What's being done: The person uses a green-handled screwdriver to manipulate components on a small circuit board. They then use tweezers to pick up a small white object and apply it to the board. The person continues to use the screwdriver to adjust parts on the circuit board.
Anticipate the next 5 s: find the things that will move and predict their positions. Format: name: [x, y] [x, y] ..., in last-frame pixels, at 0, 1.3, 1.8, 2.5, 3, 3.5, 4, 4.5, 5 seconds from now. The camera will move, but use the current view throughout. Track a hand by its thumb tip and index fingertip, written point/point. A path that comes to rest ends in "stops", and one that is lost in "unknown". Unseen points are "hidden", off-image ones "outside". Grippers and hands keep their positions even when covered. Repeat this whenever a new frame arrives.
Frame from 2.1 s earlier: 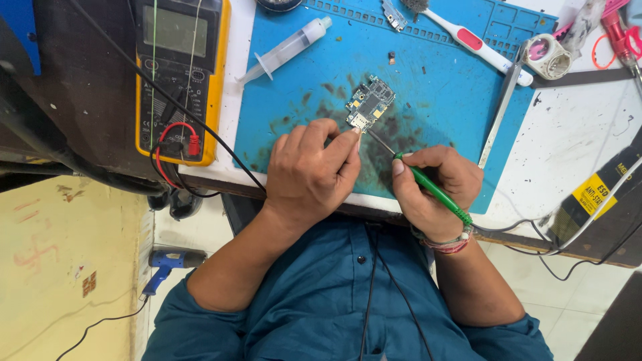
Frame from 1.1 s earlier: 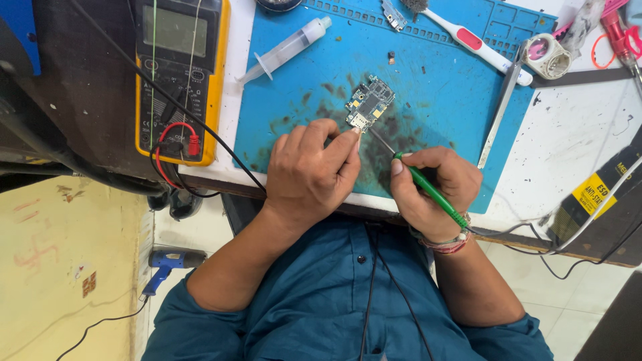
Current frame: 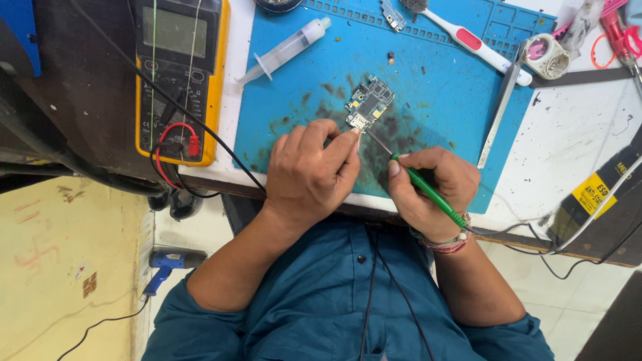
green-handled soldering iron: [422, 186] [423, 185] [426, 183] [424, 185] [424, 185] [422, 185] [422, 187] [491, 211] hidden
right hand: [396, 159]/[406, 162] [398, 160]/[406, 162] [399, 158]/[408, 159] [399, 158]/[408, 160] [398, 159]/[408, 161] [398, 160]/[406, 163] [399, 162]/[408, 165] [454, 183]/[457, 185] outside

